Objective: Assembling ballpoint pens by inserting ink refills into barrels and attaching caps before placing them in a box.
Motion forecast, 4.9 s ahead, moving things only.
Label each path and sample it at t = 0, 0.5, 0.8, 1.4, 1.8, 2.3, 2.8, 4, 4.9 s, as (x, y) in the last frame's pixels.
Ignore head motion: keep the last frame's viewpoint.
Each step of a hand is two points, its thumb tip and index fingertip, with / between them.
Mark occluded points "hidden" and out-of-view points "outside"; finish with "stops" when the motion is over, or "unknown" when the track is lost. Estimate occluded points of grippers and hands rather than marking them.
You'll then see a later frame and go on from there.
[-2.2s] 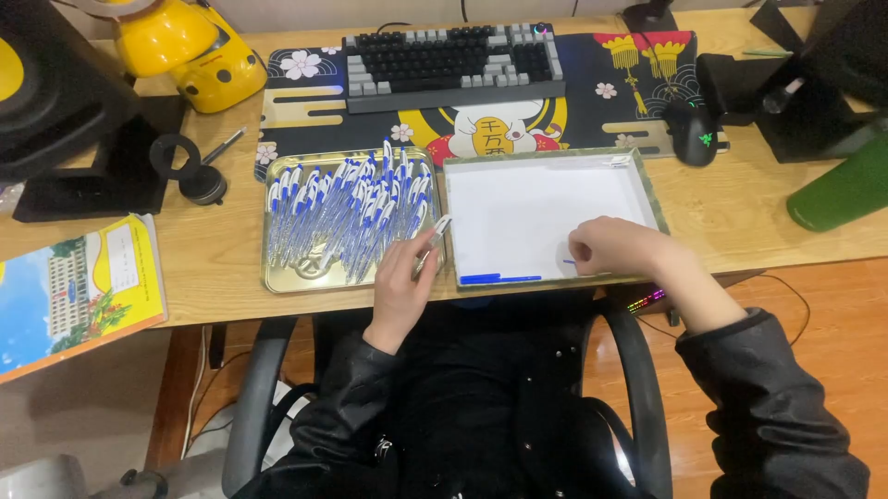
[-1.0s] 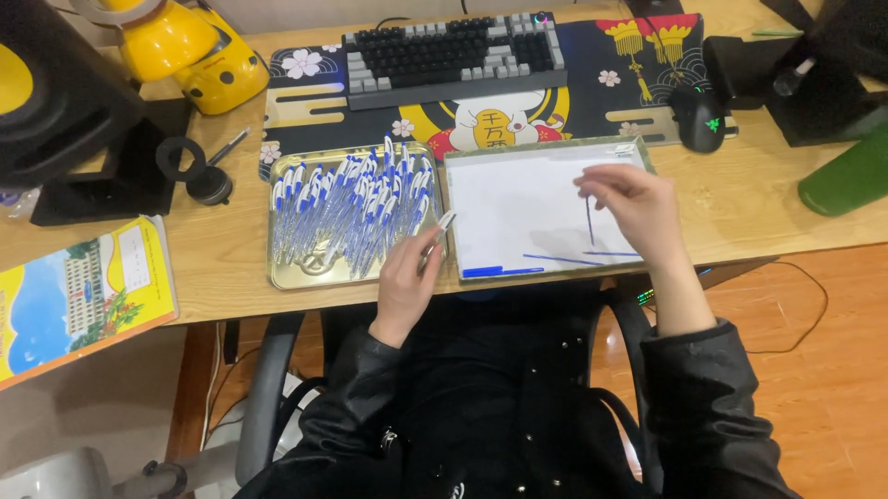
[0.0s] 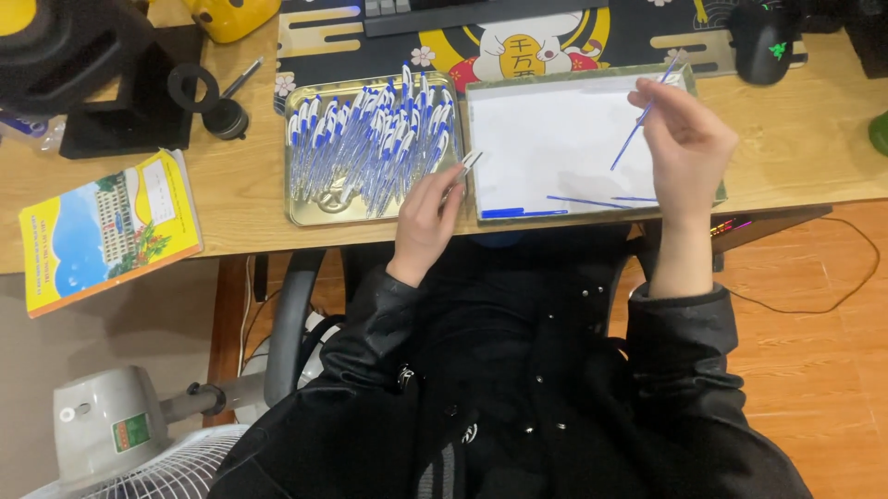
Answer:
clear pen barrel with white clip: (457, 175) (468, 199) (474, 205) (477, 207) (462, 201) (452, 195) (455, 195) (470, 213) (471, 215)
thin blue ink refill: (642, 118) (577, 149) (568, 156) (528, 184) (457, 205) hidden hidden hidden hidden
blue pen plunger cap: (545, 212) (545, 212) (545, 212) (545, 212) (545, 212) (551, 203) (557, 194) (512, 202) (523, 201)
left hand: (461, 190)/(460, 167) (473, 207)/(474, 183) (475, 213)/(479, 188) (481, 217)/(486, 191) (468, 208)/(468, 182) (459, 203)/(460, 177) (460, 202)/(461, 177) (481, 220)/(481, 200) (483, 219)/(483, 201)
right hand: (650, 108)/(643, 85) (546, 165)/(537, 159) (534, 173)/(529, 163) (512, 195)/(503, 190) (530, 186)/(524, 140) (545, 211)/(547, 201) (565, 202)/(563, 194) (517, 211)/(500, 198) (516, 205)/(505, 198)

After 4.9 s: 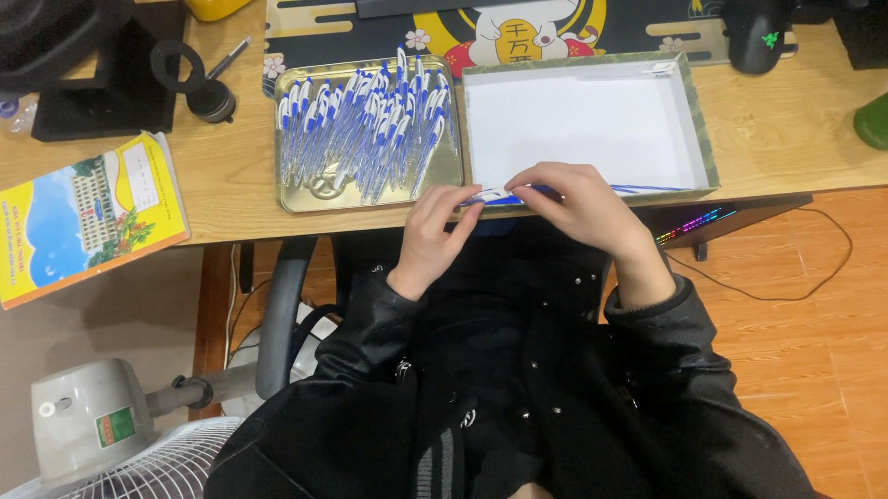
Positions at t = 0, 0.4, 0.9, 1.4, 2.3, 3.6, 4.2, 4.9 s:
blue pen plunger cap: (524, 187) (529, 158) (538, 165) (540, 153) (519, 176) (494, 193) (510, 197) (515, 186)
left hand: (482, 205)/(482, 186) (481, 206)/(481, 187) (481, 205)/(481, 186) (480, 205)/(482, 186) (479, 205)/(479, 185) (481, 205)/(481, 185) (492, 213)/(496, 191) (479, 203)/(472, 172)
right hand: (517, 191)/(505, 184) (535, 164)/(511, 143) (532, 159)/(523, 160) (525, 176)/(527, 130) (499, 184)/(502, 180) (495, 187)/(500, 136) (486, 205)/(500, 131) (518, 187)/(515, 132)

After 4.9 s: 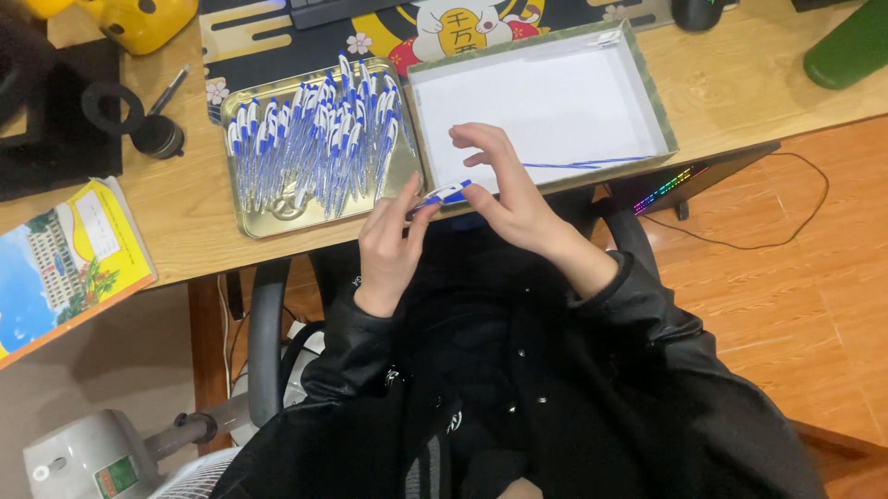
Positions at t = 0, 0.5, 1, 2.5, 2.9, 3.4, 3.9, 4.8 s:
clear pen barrel with white clip: (430, 200) (439, 203) (446, 204) (387, 198) (393, 202) (318, 128) hidden hidden
blue pen plunger cap: (463, 184) (475, 193) (478, 193) (342, 191) (349, 189) hidden hidden hidden
left hand: (434, 206)/(419, 176) (442, 210)/(436, 194) (449, 212)/(444, 197) (390, 201)/(340, 169) (396, 203)/(351, 165) (331, 136)/(313, 106) (423, 176)/(422, 160) (416, 180)/(421, 165)
right hand: (465, 186)/(453, 131) (488, 183)/(487, 104) (489, 182)/(483, 107) (442, 214)/(423, 201) (444, 223)/(424, 209) (514, 152)/(497, 144) (569, 90)/(570, 74) (574, 61)/(582, 51)

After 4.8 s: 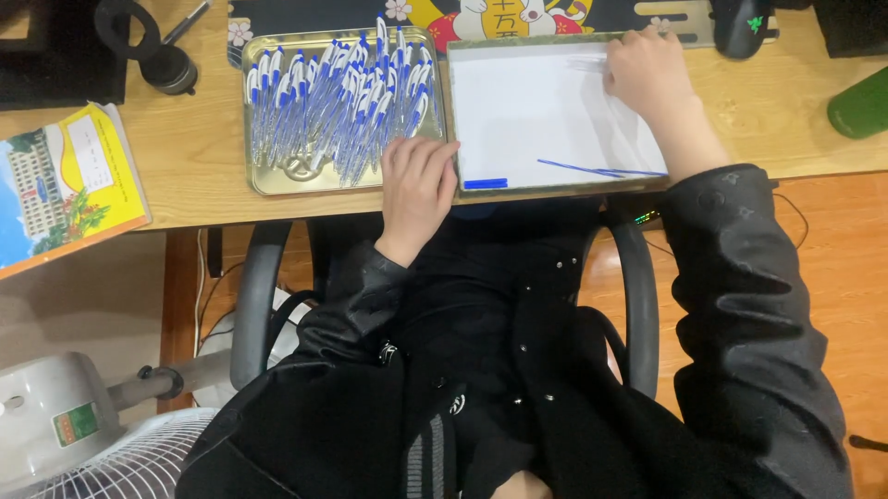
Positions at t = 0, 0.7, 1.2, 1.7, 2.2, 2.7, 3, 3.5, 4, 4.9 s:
clear pen barrel with white clip: (605, 64) (477, 135) (408, 134) (406, 137) (408, 138) (462, 199) (468, 188) (499, 192) (496, 192) (502, 183)
small metal spring: hidden hidden hidden hidden hidden (540, 151) (530, 186) (528, 170) (521, 165) (531, 155)
left hand: (449, 160)/(456, 146) (458, 147)/(459, 120) (389, 144)/(403, 123) (389, 148)/(404, 125) (389, 142)/(390, 114) (450, 194)/(460, 158) (476, 212)/(483, 186) (484, 208)/(493, 197) (484, 205)/(489, 192) (482, 200)/(489, 187)
right hand: (615, 67)/(624, 58) (491, 139)/(476, 129) (472, 100)/(463, 60) (452, 98)/(453, 80) (486, 100)/(479, 101) (551, 147)/(542, 143) (539, 179)/(535, 175) (538, 169)/(532, 164) (528, 160)/(520, 153) (543, 155)/(532, 146)

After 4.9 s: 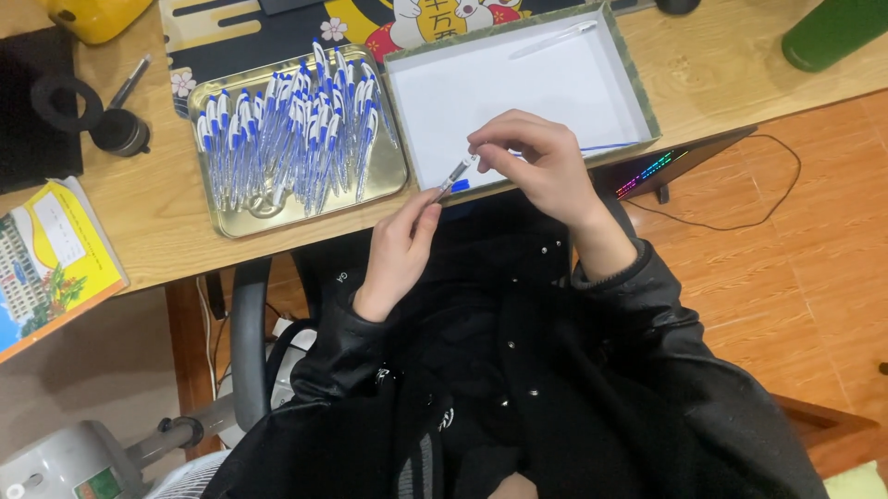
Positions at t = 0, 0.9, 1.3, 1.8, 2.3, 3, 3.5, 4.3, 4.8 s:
clear pen barrel with white clip: (447, 184) (447, 186) (447, 186) (447, 186) (443, 188) (424, 183) (426, 181) (430, 184) (428, 188)
thin blue ink refill: (521, 155) (521, 155) (521, 155) (521, 155) (521, 155) (521, 155) (530, 138) (533, 134) (525, 97)
left hand: (437, 204)/(443, 188) (439, 204)/(446, 189) (437, 204)/(441, 190) (433, 207)/(441, 194) (429, 205)/(439, 197) (418, 202)/(422, 187) (419, 201)/(423, 185) (424, 201)/(425, 186) (420, 205)/(426, 192)
right hand: (482, 150)/(469, 142) (467, 159)/(459, 143) (468, 156)/(460, 144) (464, 161)/(458, 153) (465, 167)/(456, 159) (524, 152)/(531, 125) (542, 141)/(539, 148) (540, 126)/(546, 127) (543, 115)/(544, 109)

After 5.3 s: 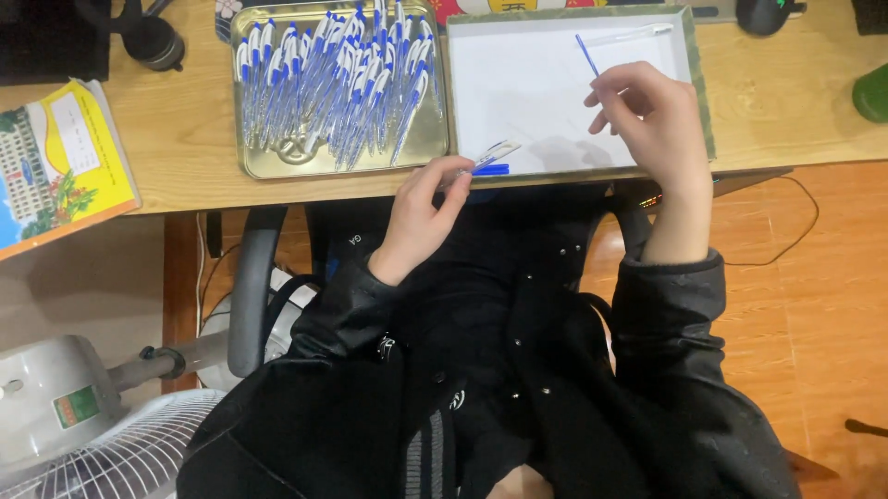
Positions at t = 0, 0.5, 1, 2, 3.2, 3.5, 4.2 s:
clear pen barrel with white clip: (479, 164) (468, 160) (464, 160) (474, 165) (483, 167) (463, 156) (457, 151)
thin blue ink refill: (597, 72) (606, 81) (550, 131) (545, 138) (528, 154) (460, 159) hidden
left hand: (466, 182)/(471, 169) (457, 179)/(463, 162) (459, 174)/(461, 157) (464, 178)/(469, 161) (467, 180)/(474, 162) (455, 173)/(459, 155) (454, 171)/(456, 153)
right hand: (603, 91)/(597, 99) (598, 89)/(599, 98) (563, 131)/(554, 129) (576, 136)/(564, 134) (571, 163)/(563, 113) (603, 147)/(601, 129) (614, 168)/(618, 160)

